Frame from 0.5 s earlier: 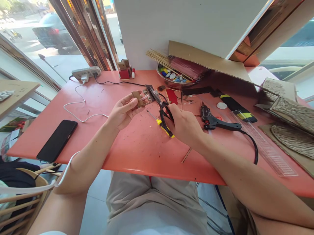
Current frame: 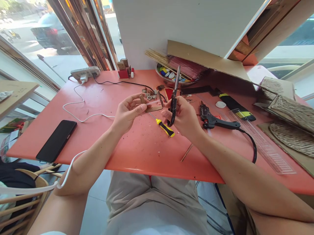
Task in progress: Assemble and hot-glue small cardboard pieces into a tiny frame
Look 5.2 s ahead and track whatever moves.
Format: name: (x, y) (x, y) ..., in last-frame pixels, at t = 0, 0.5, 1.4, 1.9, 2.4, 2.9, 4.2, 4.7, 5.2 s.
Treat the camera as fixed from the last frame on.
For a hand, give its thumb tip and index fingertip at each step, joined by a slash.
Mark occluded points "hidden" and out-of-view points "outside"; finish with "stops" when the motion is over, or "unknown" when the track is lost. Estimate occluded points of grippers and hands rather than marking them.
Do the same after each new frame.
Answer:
small cardboard and stick frame: (153, 104) (156, 104) (144, 96) (146, 98) (148, 98) (144, 96) (141, 93) stops
black-handled scissors: (174, 99) (174, 106) (168, 108) (165, 111) (164, 110) (172, 107) (167, 115) stops
black hot glue gun: (212, 119) (212, 119) (212, 119) (212, 119) (212, 119) (212, 119) (219, 98) hidden hidden
left hand: (148, 104)/(144, 95) (149, 108)/(152, 100) (137, 95)/(140, 93) (139, 96)/(142, 95) (143, 102)/(142, 95) (141, 98)/(138, 93) (138, 95)/(136, 92) (140, 102)/(138, 87) (139, 97)/(134, 78)
right hand: (154, 111)/(168, 106) (164, 104)/(161, 112) (157, 116)/(166, 112) (157, 114)/(163, 114) (159, 112)/(163, 114) (163, 107)/(170, 113) (222, 110)/(218, 100) (230, 97)/(200, 106) (199, 104)/(185, 119)

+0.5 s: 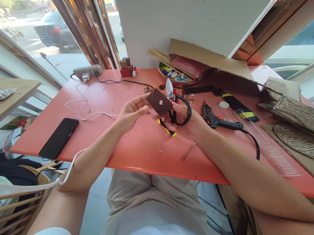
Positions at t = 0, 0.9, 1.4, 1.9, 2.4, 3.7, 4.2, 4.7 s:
small cardboard and stick frame: (158, 103) (146, 95) (147, 97) (149, 97) (146, 95) (143, 92) stops
black-handled scissors: (177, 104) (170, 107) (167, 110) (166, 109) (174, 106) (169, 114) stops
black hot glue gun: (214, 118) (214, 118) (214, 118) (214, 118) (214, 118) (223, 98) hidden hidden
left hand: (151, 106)/(154, 99) (139, 94)/(141, 92) (141, 95)/(144, 94) (145, 101)/(143, 94) (142, 97)/(139, 92) (139, 93)/(138, 91) (141, 101)/(139, 86) (141, 96)/(136, 76)
right hand: (166, 103)/(163, 112) (159, 115)/(168, 111) (159, 114)/(164, 114) (160, 111)/(164, 113) (165, 106)/(172, 112) (225, 110)/(220, 99) (234, 97)/(203, 105) (203, 103)/(187, 118)

